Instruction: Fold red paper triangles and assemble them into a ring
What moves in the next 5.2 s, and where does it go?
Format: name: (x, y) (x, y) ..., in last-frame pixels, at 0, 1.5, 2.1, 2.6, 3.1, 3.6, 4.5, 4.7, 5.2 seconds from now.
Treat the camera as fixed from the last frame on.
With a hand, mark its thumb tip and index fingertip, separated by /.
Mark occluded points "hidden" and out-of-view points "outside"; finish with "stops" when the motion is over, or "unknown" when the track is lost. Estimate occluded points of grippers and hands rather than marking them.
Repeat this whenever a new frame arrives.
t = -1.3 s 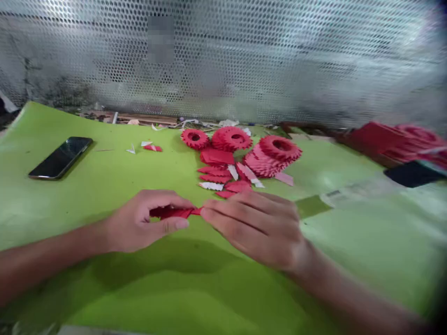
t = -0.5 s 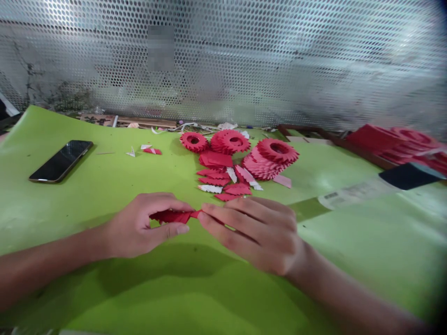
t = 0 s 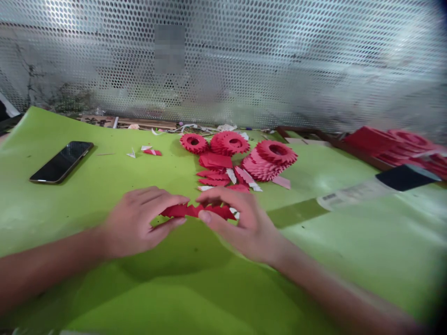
red folded-paper chain (ring): (177, 211) (168, 216) (169, 213) (175, 222) (182, 227) (181, 224) (166, 212) (167, 214) (157, 214)
short red folded-paper segment: (217, 212) (200, 223) (199, 218) (213, 223) (217, 221) (213, 217) (233, 194) stops
short red folded-paper segment: (226, 198) (226, 198) (226, 198) (226, 198) (226, 198) (226, 198) (226, 198) (226, 198) (213, 208)
left hand: (187, 215)/(186, 205) (189, 231)/(194, 221) (190, 224)/(191, 215) (188, 226)/(192, 219) (188, 229)/(190, 219) (187, 225)/(187, 218) (183, 221)/(184, 204) (179, 218)/(185, 207) (125, 145)/(149, 153)
right hand: (195, 212)/(193, 204) (211, 228)/(203, 224) (217, 219)/(202, 219) (199, 235)/(196, 215) (187, 230)/(196, 234) (190, 231)/(197, 228) (221, 202)/(222, 198) (220, 200)/(221, 200) (216, 183)/(207, 182)

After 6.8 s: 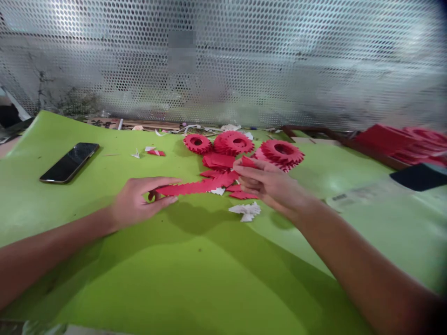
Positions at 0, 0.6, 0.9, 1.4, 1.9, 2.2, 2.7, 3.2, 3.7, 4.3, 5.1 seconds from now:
red folded-paper chain (ring): (192, 188) (185, 193) (184, 195) (182, 194) (176, 199) (178, 206) (175, 215) (175, 216) (175, 217) (174, 217) (186, 219)
short red folded-paper segment: (247, 164) (243, 168) (242, 169) (234, 174) (213, 186) (216, 199) (208, 220) (209, 224) (208, 223) (203, 223) (223, 215)
left hand: (178, 197)/(181, 185) (177, 201)/(183, 189) (177, 203)/(183, 192) (180, 205)/(180, 189) (183, 203)/(191, 195) (186, 214)/(193, 203) (192, 220)/(194, 222) (193, 222)/(194, 224) (192, 223)/(193, 227) (192, 224)/(193, 228) (192, 227)/(188, 214)
right hand: (230, 167)/(232, 169) (227, 174)/(224, 168) (223, 174)/(222, 168) (214, 178)/(214, 180) (203, 190)/(208, 199) (210, 201)/(204, 199) (213, 220)/(200, 219) (212, 223)/(199, 223) (213, 221)/(207, 219) (210, 223)/(204, 220) (198, 220)/(207, 232)

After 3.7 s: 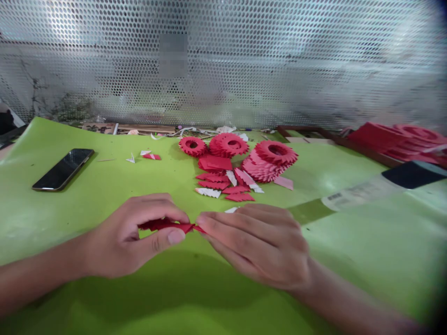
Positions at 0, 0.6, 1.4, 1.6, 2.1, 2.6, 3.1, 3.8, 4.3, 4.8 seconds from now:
red folded-paper chain (ring): (164, 224) (164, 224) (177, 225) (179, 225) (183, 183) (199, 228) (201, 230) (196, 230) (199, 200) (193, 227)
short red folded-paper segment: (200, 229) (196, 228) (216, 220) (211, 222) hidden hidden hidden hidden hidden hidden
left hand: (185, 228)/(187, 232) (185, 229)/(187, 233) (185, 233)/(183, 219) (189, 232)/(184, 219) (161, 185)/(159, 178) (180, 220)/(182, 209) (190, 229)/(193, 218) (189, 235)/(193, 225) (164, 199)/(158, 191) (178, 231)/(169, 217)
right hand: (206, 226)/(200, 224) (204, 228)/(198, 224) (192, 225)/(202, 237) (185, 225)/(195, 236) (223, 189)/(221, 193) (194, 247)/(212, 241) (189, 249)/(192, 240) (188, 240)/(193, 243) (216, 211)/(223, 218) (193, 234)/(205, 246)

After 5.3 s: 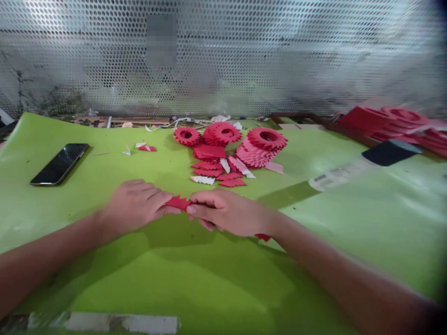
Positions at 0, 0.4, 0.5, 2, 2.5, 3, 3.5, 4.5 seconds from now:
red folded-paper chain (ring): (183, 204) (185, 199) (185, 203) (185, 200) (183, 202) (183, 201) (188, 216) (184, 199)
left hand: (180, 209)/(165, 203) (177, 202)/(160, 217) (180, 206)/(166, 225) (189, 209)/(179, 225) (190, 209)/(180, 225) (187, 205)/(172, 220) (188, 221)/(166, 232) (181, 196)/(171, 211)
right hand: (182, 211)/(199, 223) (183, 205)/(198, 217) (184, 205)/(201, 216) (184, 196)/(193, 204) (183, 198)/(190, 203) (182, 200)/(193, 210) (190, 211)/(203, 222) (191, 185)/(202, 200)

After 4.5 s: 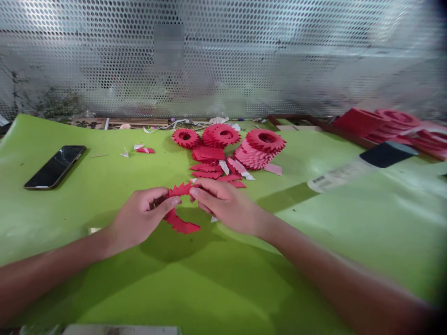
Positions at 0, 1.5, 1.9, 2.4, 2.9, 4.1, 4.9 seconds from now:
red folded-paper chain (ring): (183, 203) (190, 205) (179, 176) (180, 205) (176, 219) stops
left hand: (180, 199)/(170, 215) (177, 194)/(172, 208) (164, 179)/(162, 188) (160, 184)/(174, 204) (167, 212)/(170, 231) stops
right hand: (190, 188)/(202, 203) (191, 181)/(200, 196) (194, 182)/(194, 183) (185, 208)/(182, 206) (182, 221)/(183, 222) (182, 217)/(186, 222) (184, 217)/(186, 221)

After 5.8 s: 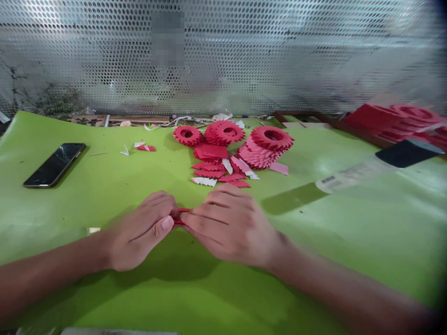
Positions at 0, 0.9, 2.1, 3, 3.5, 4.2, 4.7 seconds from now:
red folded-paper chain (ring): (180, 217) (186, 210) (181, 216) (181, 215) (182, 202) (180, 210) (181, 209)
left hand: (175, 218)/(168, 233) (177, 203)/(180, 208) (184, 258)/(191, 178) (189, 259)/(191, 182) (173, 195)/(175, 180) (172, 201)/(178, 192) (172, 202)/(177, 195)
right hand: (184, 220)/(184, 222) (185, 211)/(184, 213) (182, 191)/(187, 206) (180, 192)/(186, 209) (182, 193)/(183, 190) (189, 197)/(185, 196) (186, 201)/(185, 187)

